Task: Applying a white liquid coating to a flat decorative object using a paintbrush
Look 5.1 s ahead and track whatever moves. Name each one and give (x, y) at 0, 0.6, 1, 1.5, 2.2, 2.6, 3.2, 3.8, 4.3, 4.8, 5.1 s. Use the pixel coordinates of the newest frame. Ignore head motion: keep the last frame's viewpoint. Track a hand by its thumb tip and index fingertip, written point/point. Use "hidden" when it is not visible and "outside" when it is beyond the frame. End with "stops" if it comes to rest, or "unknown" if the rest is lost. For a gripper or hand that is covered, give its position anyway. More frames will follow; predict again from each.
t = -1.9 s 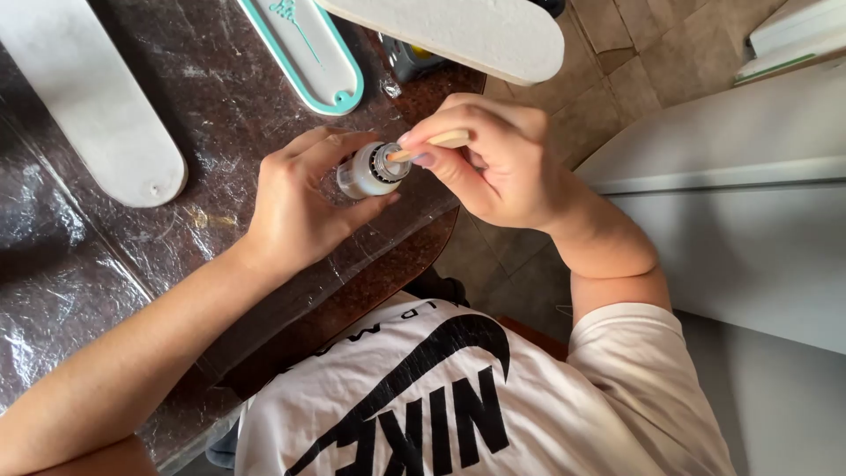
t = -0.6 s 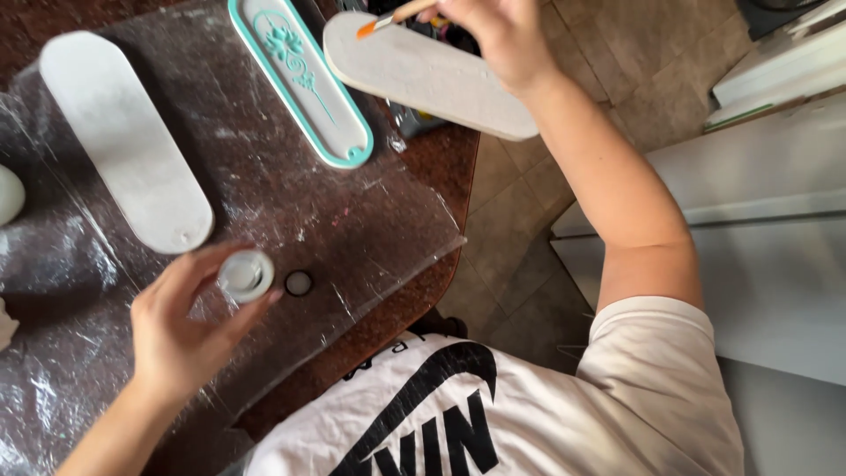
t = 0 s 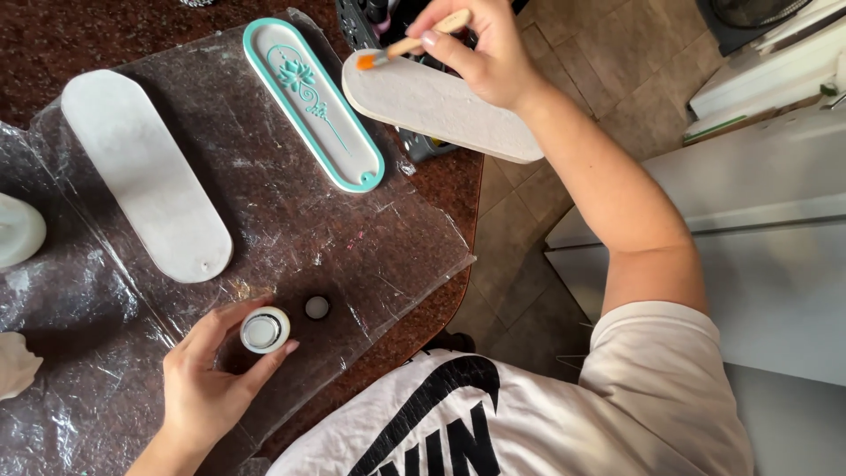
wooden paintbrush with orange bristles: (412, 41) (413, 39) (414, 39) (405, 53) (407, 63) (405, 73) (419, 94) (468, 53) (432, 234) (453, 227) (636, 58)
small open bottle of white liquid: (264, 331) (265, 328) (265, 329) (265, 330) (264, 331) (264, 331) (264, 332) (258, 333) (275, 300) stops
left hand: (292, 346)/(261, 306) (292, 346)/(260, 303) (290, 348)/(259, 304) (291, 347)/(258, 305) (291, 349)/(258, 307) (290, 349)/(261, 307) (292, 349)/(260, 308) (281, 351)/(254, 307) (162, 289)/(159, 251) (350, 161)/(350, 141) (352, 133)/(378, 105)
right hand: (419, 32)/(412, 35) (420, 28)/(415, 38) (422, 32)/(415, 32) (412, 46)/(406, 46) (414, 57)/(403, 58) (414, 68)/(409, 70) (423, 82)/(422, 90) (472, 38)/(479, 40) (414, 295)/(422, 257) (430, 283)/(437, 256) (605, 84)/(638, 63)

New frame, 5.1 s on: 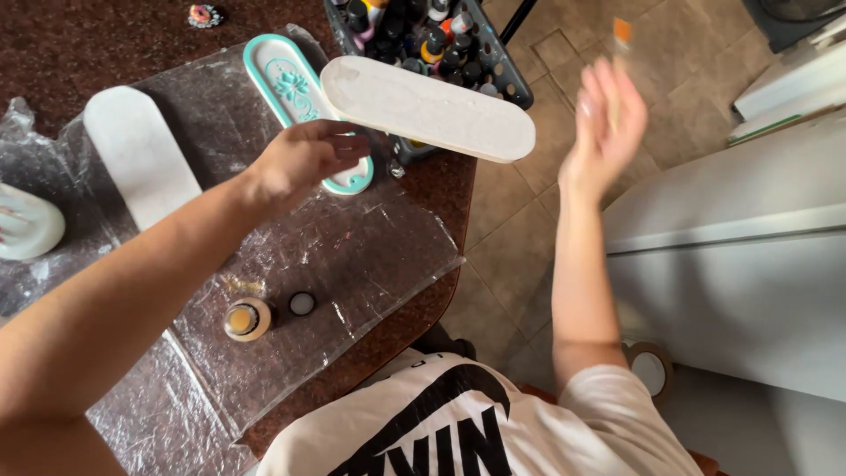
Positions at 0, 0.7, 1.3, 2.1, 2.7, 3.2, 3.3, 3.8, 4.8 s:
wooden paintbrush with orange bristles: (617, 73) (529, 24) (558, 76) (593, 151) (322, 309) (208, 356) (206, 355) (319, 264) (345, 208)
small open bottle of white liquid: (246, 319) (246, 319) (246, 319) (246, 319) (241, 315) (218, 341) (216, 344) (247, 327) (195, 356)
black plastic basket of paint bottles: (426, 53) (424, 54) (449, 93) (423, 153) stops
rough off-white oval plaster tray: (427, 110) (428, 122) (431, 160) (337, 246) stops
left hand: (335, 160)/(362, 131) (331, 18)/(362, 47) (360, 39)/(388, 73) (351, 76)/(344, 109) (265, 351)/(237, 293) (242, 350)/(213, 314) (240, 352)/(209, 317) (274, 340)/(245, 297) (228, 368)/(189, 334)
right hand: (586, 101)/(620, 78) (523, 78)/(525, 19) (536, 133)/(561, 70) (557, 210)/(596, 160) (340, 309)/(337, 296) (193, 360)/(196, 359) (189, 356)/(193, 358) (346, 235)/(339, 236) (350, 217)/(353, 209)

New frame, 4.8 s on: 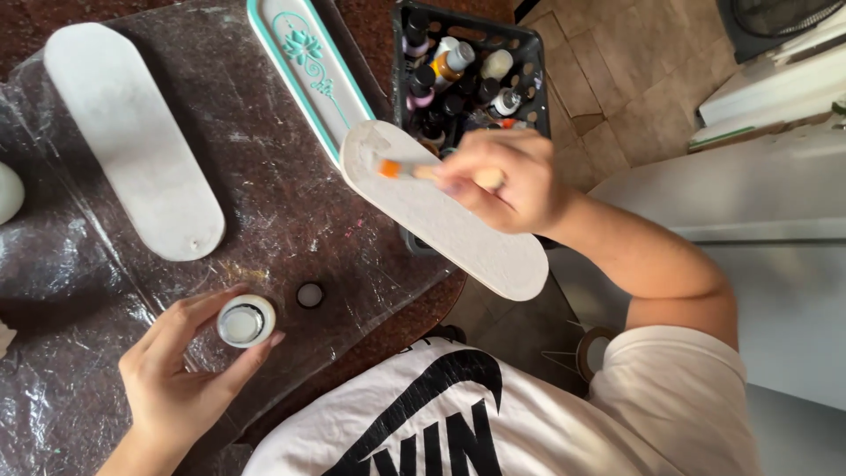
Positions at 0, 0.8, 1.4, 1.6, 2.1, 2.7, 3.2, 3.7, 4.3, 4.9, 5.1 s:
wooden paintbrush with orange bristles: (436, 173) (430, 184) (433, 203) (446, 214) (452, 179) (484, 188) (501, 195) (488, 177) (434, 121) (464, 143) (482, 155)
small open bottle of white liquid: (246, 321) (269, 340) (273, 342) (271, 342) (268, 340) stops
left hand: (276, 335)/(236, 297) (295, 355)/(262, 310) (297, 354)/(263, 313) (296, 355)/(261, 312) (293, 355)/(260, 315) (290, 352)/(255, 315) (289, 353)/(254, 314) (290, 353)/(253, 313) (290, 355)/(251, 315) (290, 355)/(220, 305) (291, 355)/(221, 304)
right hand: (445, 184)/(441, 175) (441, 194)/(435, 191) (447, 214)/(438, 205) (460, 219)/(450, 213) (464, 183)/(453, 179) (489, 167)/(505, 192) (496, 177)/(513, 200) (489, 161)/(471, 182) (438, 127)/(436, 120) (468, 151)/(467, 139) (481, 161)/(482, 153)

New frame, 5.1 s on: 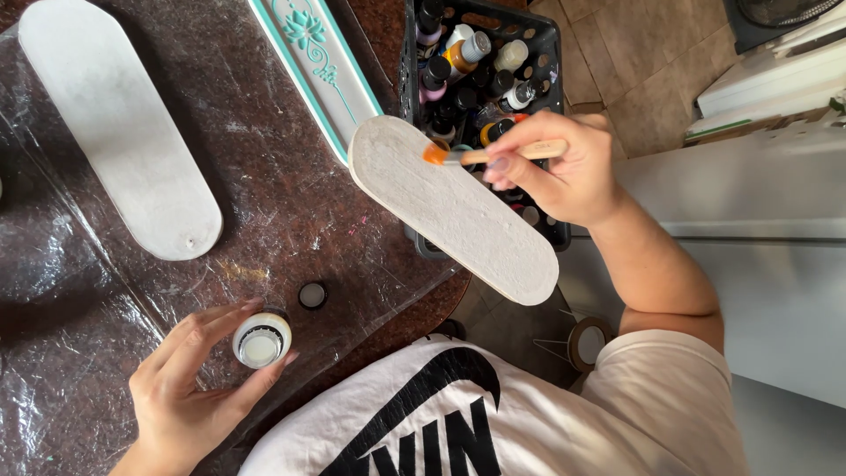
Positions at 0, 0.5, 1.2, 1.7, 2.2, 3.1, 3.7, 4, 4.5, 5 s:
wooden paintbrush with orange bristles: (493, 153) (458, 127) (515, 166) (523, 175) (510, 114) (523, 136) (528, 196) (473, 181) (506, 240) (468, 195)
left hand: (289, 359)/(216, 310) (290, 357)/(248, 315) (287, 356)/(250, 316) (287, 356)/(252, 314) (292, 356)/(249, 318) (290, 355)/(252, 314) (290, 357)/(255, 315) (289, 355)/(252, 315) (290, 352)/(244, 315) (290, 353)/(226, 306)
right hand: (492, 160)/(492, 152) (457, 140)/(456, 123) (517, 150)/(510, 163) (517, 164)/(514, 171) (531, 85)/(504, 101) (548, 108)/(523, 122) (552, 190)/(525, 192) (487, 191)/(475, 169) (516, 247)/(498, 235) (488, 210)/(469, 190)

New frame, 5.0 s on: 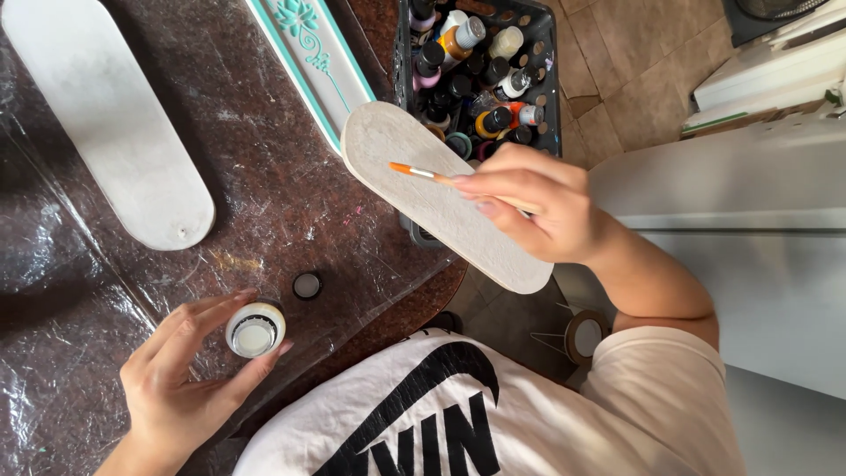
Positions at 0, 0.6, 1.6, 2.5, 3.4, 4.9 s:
wooden paintbrush with orange bristles: (463, 185) (530, 219) (436, 201) (521, 253) (409, 163) (424, 133)
left hand: (282, 348)/(215, 300) (280, 347)/(243, 305) (279, 346)/(244, 307) (283, 345)/(245, 302) (282, 350)/(238, 308) (281, 346)/(237, 309)
right hand: (483, 200)/(463, 180) (538, 221)/(518, 211) (452, 210)/(432, 199) (530, 254)/(513, 253) (409, 182)/(399, 157) (428, 141)/(405, 130)

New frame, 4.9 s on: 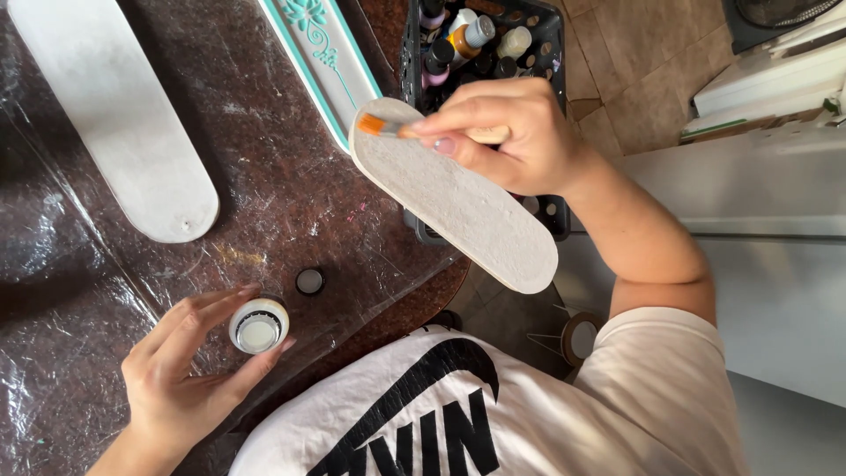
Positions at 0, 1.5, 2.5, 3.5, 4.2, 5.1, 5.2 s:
wooden paintbrush with orange bristles: (432, 131) (443, 133) (521, 185) (529, 262) (547, 242) (565, 187) (534, 175)
small open bottle of white liquid: (259, 325) (258, 327) (270, 332) (416, 282) (421, 280) (419, 310) (418, 310)
left hand: (283, 342)/(240, 304) (283, 342)/(248, 300) (293, 348)/(255, 306) (440, 293)/(412, 251) (447, 294)/(417, 252) (448, 329)/(413, 287) (446, 327)/(413, 287)
right hand: (436, 139)/(414, 128) (450, 147)/(430, 132) (522, 190)/(505, 189) (528, 271)/(500, 257) (557, 239)/(524, 233) (572, 182)/(556, 186) (542, 179)/(527, 169)

